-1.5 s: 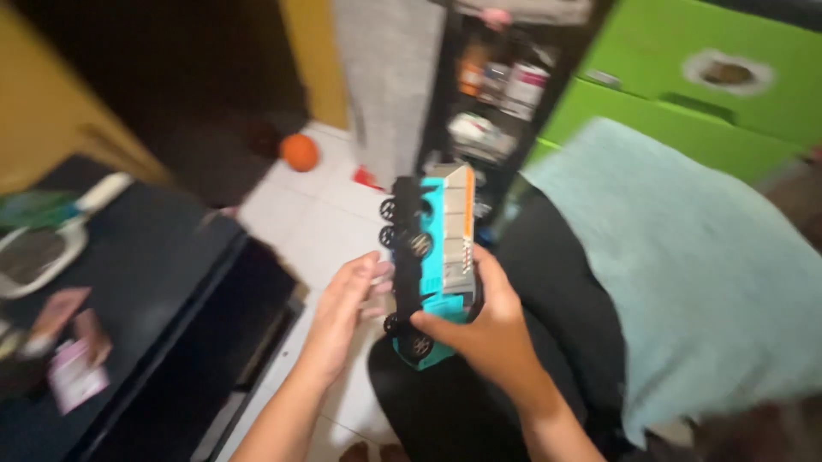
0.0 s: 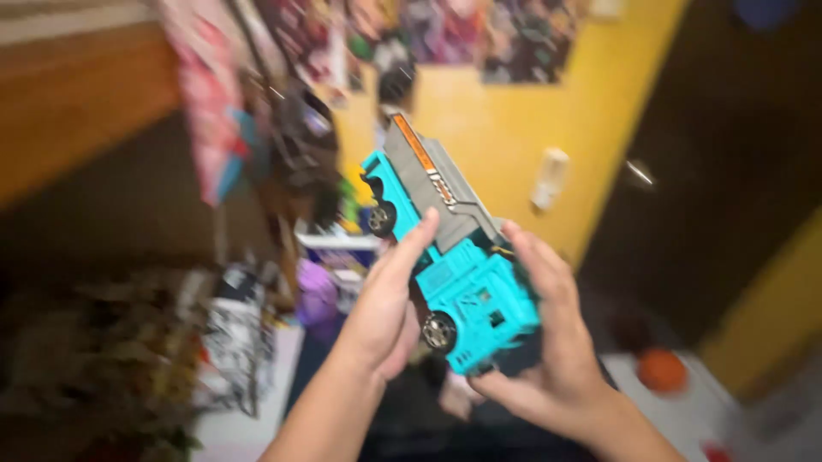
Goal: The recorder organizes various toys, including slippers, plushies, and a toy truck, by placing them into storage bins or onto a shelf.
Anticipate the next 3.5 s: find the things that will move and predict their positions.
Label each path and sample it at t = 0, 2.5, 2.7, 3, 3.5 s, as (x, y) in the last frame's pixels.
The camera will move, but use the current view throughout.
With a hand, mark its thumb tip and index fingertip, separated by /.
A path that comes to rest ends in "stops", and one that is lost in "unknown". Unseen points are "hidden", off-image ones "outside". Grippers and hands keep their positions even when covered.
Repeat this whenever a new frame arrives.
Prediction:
turquoise and gray toy dump truck: (444, 246) hidden hidden outside hidden
left hand: (422, 217)/(455, 211) outside outside outside outside

